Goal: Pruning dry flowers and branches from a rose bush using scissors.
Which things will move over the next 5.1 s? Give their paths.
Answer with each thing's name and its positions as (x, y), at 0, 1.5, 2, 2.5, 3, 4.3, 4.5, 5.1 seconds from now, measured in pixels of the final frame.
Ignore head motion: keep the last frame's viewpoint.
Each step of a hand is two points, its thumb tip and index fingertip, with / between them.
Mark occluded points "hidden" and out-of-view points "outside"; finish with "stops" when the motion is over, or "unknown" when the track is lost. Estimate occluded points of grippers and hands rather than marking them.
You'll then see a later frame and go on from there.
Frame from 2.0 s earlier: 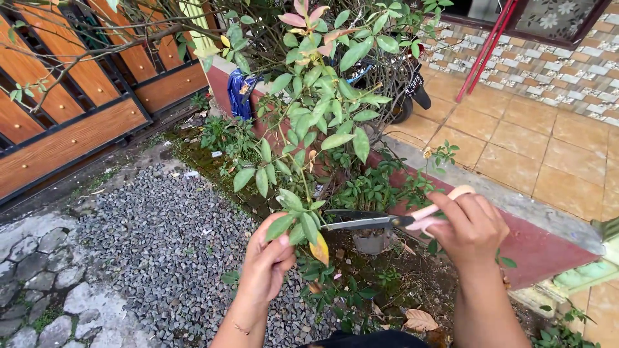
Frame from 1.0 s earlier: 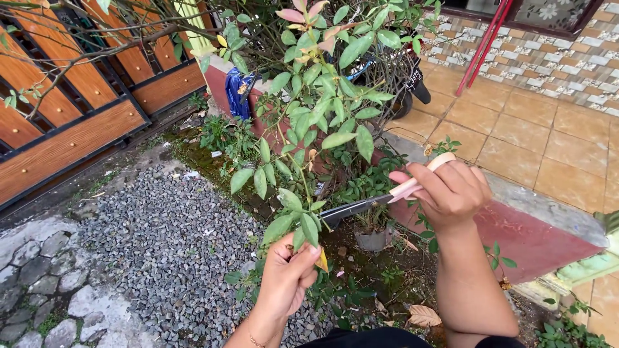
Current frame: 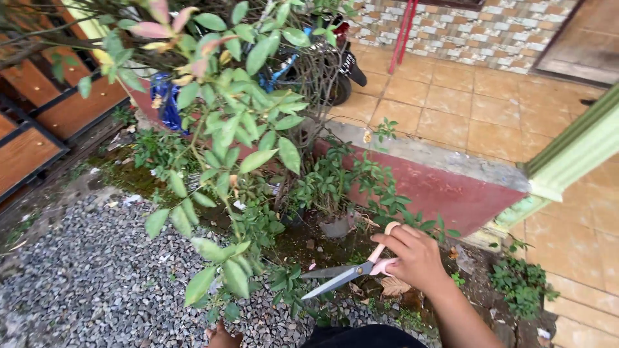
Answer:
pink-handled scissors: (366, 268) (394, 168) (382, 164) (380, 164) (382, 166) (455, 249) (459, 267) (459, 287)
small dried rose bloom: (368, 137) (357, 143) (357, 142) (357, 141) (356, 141) (424, 220) (443, 226) (445, 238)
left hand: (244, 333)/(217, 307) (352, 151)/(352, 140) (352, 150)/(352, 143) (353, 147)/(352, 142) (352, 148)/(351, 145) (391, 250)/(423, 244) (418, 257)/(438, 241) (431, 256)/(432, 251)
right hand: (380, 262)/(376, 238) (407, 177)/(415, 169) (395, 171)/(402, 163) (388, 173)/(401, 165) (384, 177)/(403, 172) (445, 257)/(458, 249) (448, 276)/(462, 266) (451, 295)/(467, 283)

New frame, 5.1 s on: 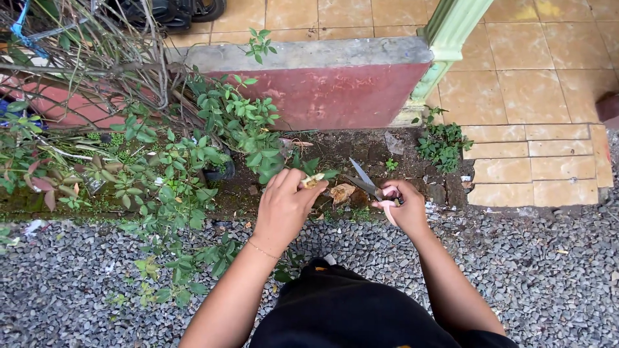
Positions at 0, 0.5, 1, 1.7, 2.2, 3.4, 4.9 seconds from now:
pink-handled scissors: (377, 192) (359, 193) (330, 188) (313, 181) (311, 182) (320, 212) (283, 230)
small dried rose bloom: (310, 181) (253, 195) (235, 186) (236, 180) (236, 179) (259, 214) hidden
left hand: (322, 191)/(322, 185) (279, 201)/(278, 196) (232, 198)/(224, 192) (239, 194)/(231, 190) (242, 194)/(238, 190) (259, 224)/(255, 221) (199, 342)/outside
right hand: (372, 203)/(383, 186) (377, 192)/(374, 175) (352, 185)/(346, 165) (338, 180)/(336, 161) (337, 180)/(334, 160) (342, 209)/(345, 202) (298, 223)/(285, 213)

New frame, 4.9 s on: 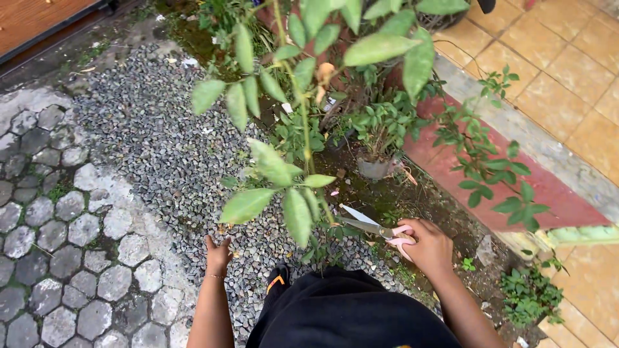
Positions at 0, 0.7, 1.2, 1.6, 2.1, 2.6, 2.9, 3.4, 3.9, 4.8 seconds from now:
pink-handled scissors: (385, 232) (299, 189) (243, 152) (195, 124) (158, 119) (139, 125) (109, 109) (109, 131) (139, 140) (69, 127)
left hand: (230, 236)/(207, 232) (116, 181)/(101, 166) outside outside unknown
right hand: (401, 238)/(401, 223) (287, 200)/(288, 186) (232, 168)/(232, 146) (173, 152)/(165, 126) (146, 148)/(121, 131) (126, 155)/(101, 131) (93, 149)/(67, 118) (91, 159)/(74, 129) (129, 164)/(119, 133) (95, 145)/(73, 125)

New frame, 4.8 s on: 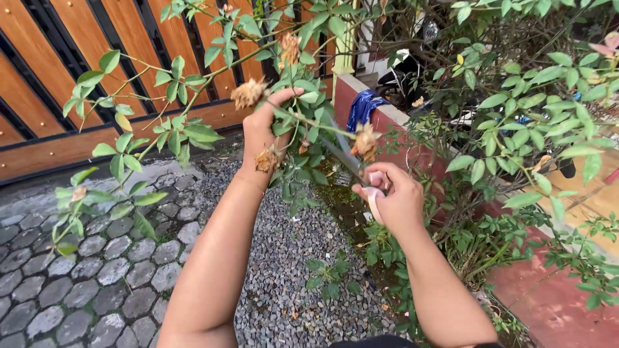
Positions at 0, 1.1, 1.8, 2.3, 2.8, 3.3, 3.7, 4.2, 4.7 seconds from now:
pink-handled scissors: (359, 175) (359, 164) (361, 168) (371, 169) (359, 149) (348, 140) (349, 140) (364, 153) (359, 160)
long rose branch with dried blooms: (295, 114) (302, 122) (304, 122) (301, 125) (304, 131) (308, 134) (307, 133) (306, 131) (302, 129)
left hand: (292, 114)/(296, 90) (296, 121)/(303, 98) (298, 129)/(299, 101) (294, 128)/(303, 105) (295, 132)/(307, 115) (297, 137)/(309, 118) (299, 135)/(309, 115) (297, 134)/(307, 114) (293, 139)/(309, 118)
right hand: (364, 190)/(367, 174) (355, 177)/(369, 168) (358, 182)/(373, 181) (375, 178)/(374, 172) (366, 166)/(372, 152) (355, 156)/(361, 144) (353, 155)/(357, 153) (360, 171)/(374, 153) (369, 172)/(381, 150)

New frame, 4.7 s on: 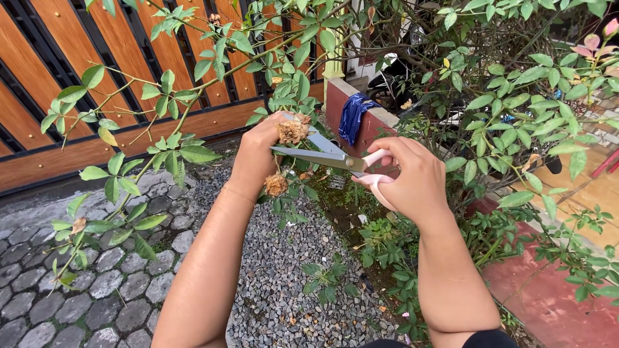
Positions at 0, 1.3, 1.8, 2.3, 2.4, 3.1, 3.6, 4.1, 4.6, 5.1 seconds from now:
pink-handled scissors: (352, 162) (348, 160) (377, 184) (352, 219) (352, 218) (338, 215) (330, 218) (343, 218) (360, 225) (319, 250)
left hand: (286, 144)/(302, 122) (281, 144)/(301, 114) (281, 128)/(290, 107) (280, 131)/(289, 111) (283, 136)/(292, 113) (287, 141)/(294, 115) (289, 135)/(294, 116) (285, 135)/(291, 113) (283, 144)/(295, 114) (286, 135)/(293, 112)
right hand: (362, 174)/(373, 152) (376, 170)/(377, 159) (369, 210)/(376, 187) (349, 235)/(346, 238) (348, 232)/(345, 237) (335, 244)/(342, 245) (322, 235)/(328, 230) (334, 224)/(345, 215) (351, 235)/(363, 217) (322, 282)/(307, 281)

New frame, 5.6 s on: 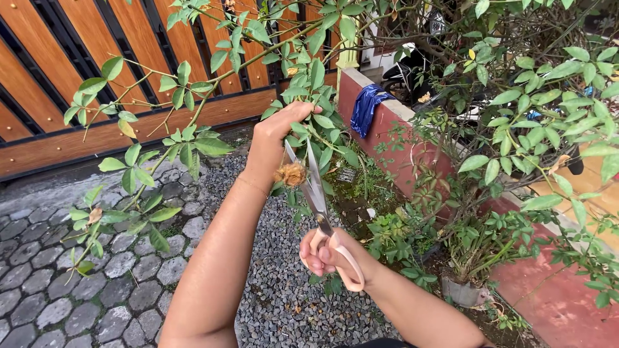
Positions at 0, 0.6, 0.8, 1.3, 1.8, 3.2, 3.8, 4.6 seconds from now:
pink-handled scissors: (323, 223) (316, 211) (319, 209) (328, 236) (306, 216) (294, 262) (389, 151) (256, 22)
long rose branch with dried blooms: (309, 124) (311, 125) (310, 126) (307, 121) (306, 123) (308, 135) (316, 153) (317, 165)
left hand: (306, 127)/(314, 108) (304, 124)/(311, 112) (315, 143)/(311, 108) (300, 122)/(308, 102) (303, 128)/(307, 106) (307, 135)/(312, 114) (298, 152)/(317, 136) (310, 164)/(322, 149)
right hand: (326, 252)/(308, 256) (321, 241)/(303, 252) (324, 243)/(311, 256) (332, 271)/(313, 269) (317, 244)/(296, 254) (298, 286)/(300, 258) (363, 157)/(374, 131) (240, 55)/(243, 21)

